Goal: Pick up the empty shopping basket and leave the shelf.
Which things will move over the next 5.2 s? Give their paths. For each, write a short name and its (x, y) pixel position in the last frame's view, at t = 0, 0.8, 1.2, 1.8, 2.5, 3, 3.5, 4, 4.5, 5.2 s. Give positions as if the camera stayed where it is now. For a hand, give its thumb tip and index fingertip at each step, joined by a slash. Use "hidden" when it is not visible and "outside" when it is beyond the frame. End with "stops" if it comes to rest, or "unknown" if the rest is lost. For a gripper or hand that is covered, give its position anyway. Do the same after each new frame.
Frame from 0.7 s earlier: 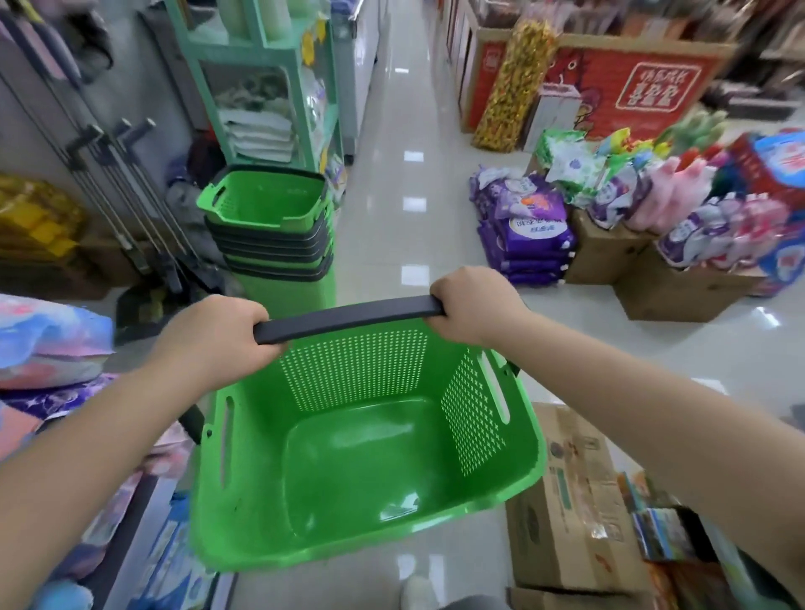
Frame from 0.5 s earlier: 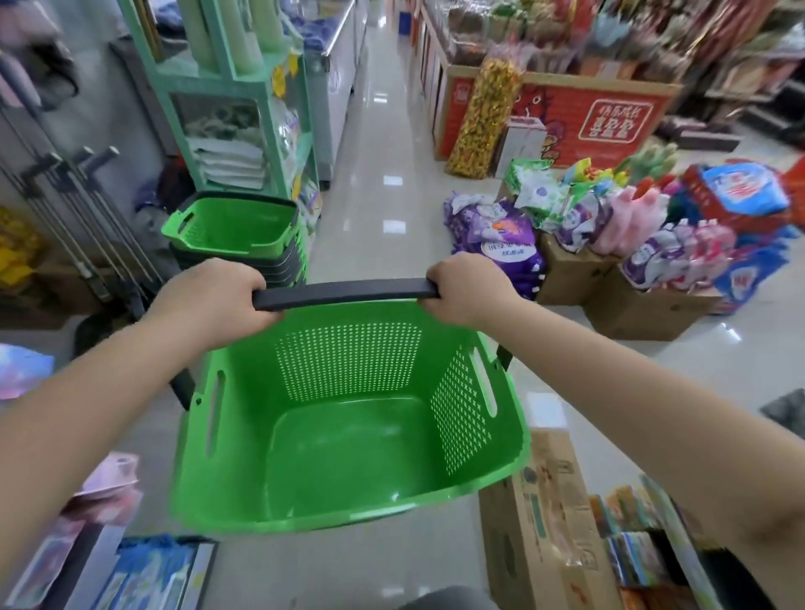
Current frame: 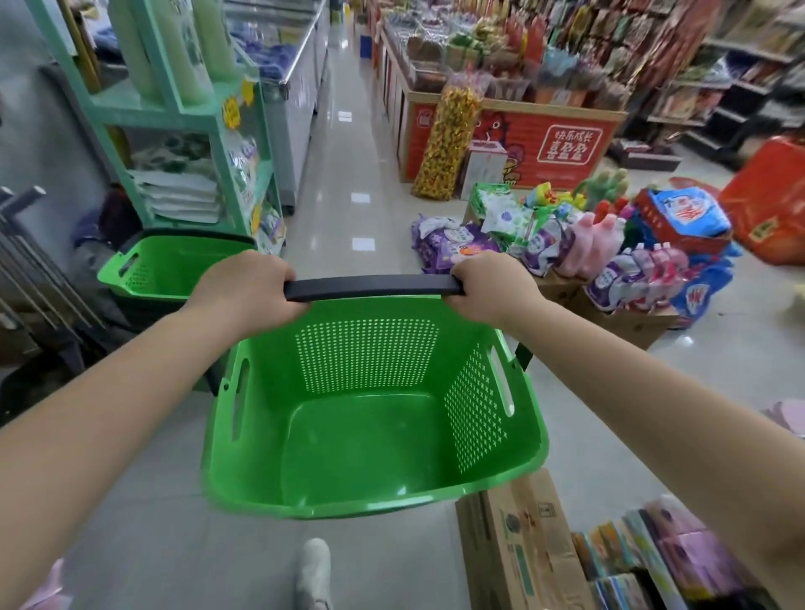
green shopping basket with black handle: (374, 402) (365, 258) (387, 212) (399, 162) (363, 123) (373, 104) (381, 94) (369, 88) (361, 77) (376, 87)
left hand: (314, 292)/(291, 297) (337, 186)/(321, 185) (357, 156)/(345, 156) (371, 122)/(362, 123) (346, 88)/(339, 87) (353, 72)/(347, 71) (363, 65)/(357, 63) (354, 63)/(349, 64) (350, 59)/(345, 57) (359, 71)/(354, 71)
right hand: (442, 291)/(459, 293) (424, 194)/(437, 199) (430, 162)/(439, 165) (428, 121)/(434, 120) (397, 94)/(402, 95) (397, 78)/(402, 79) (405, 70)/(407, 71) (392, 66)/(395, 67) (386, 64)/(387, 61) (393, 71)/(396, 71)

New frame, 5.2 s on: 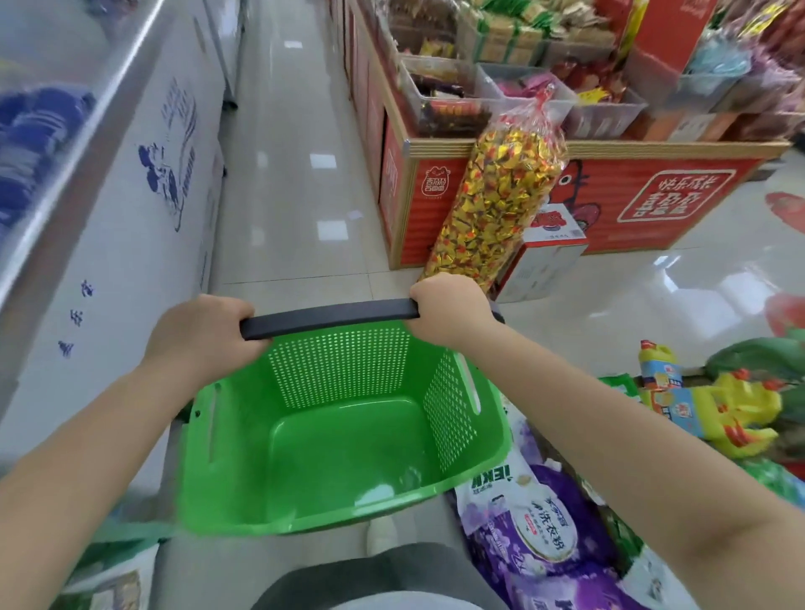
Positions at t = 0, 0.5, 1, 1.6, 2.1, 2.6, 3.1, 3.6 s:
green shopping basket with black handle: (346, 421) (325, 360) (307, 357) (321, 395) (336, 413) (343, 416) stops
left hand: (264, 331)/(244, 336) (253, 316)/(238, 318) (255, 322)/(239, 324) (277, 399)/(266, 399) (294, 425)/(289, 423) (299, 434)/(297, 428) (287, 434)/(289, 422) (294, 409)/(293, 397)
right hand: (407, 311)/(422, 314) (378, 291)/(391, 293) (366, 310)/(374, 312) (370, 386)/(374, 386) (374, 413)/(377, 411) (376, 424)/(384, 419) (385, 419)/(390, 410) (381, 400)/(383, 390)

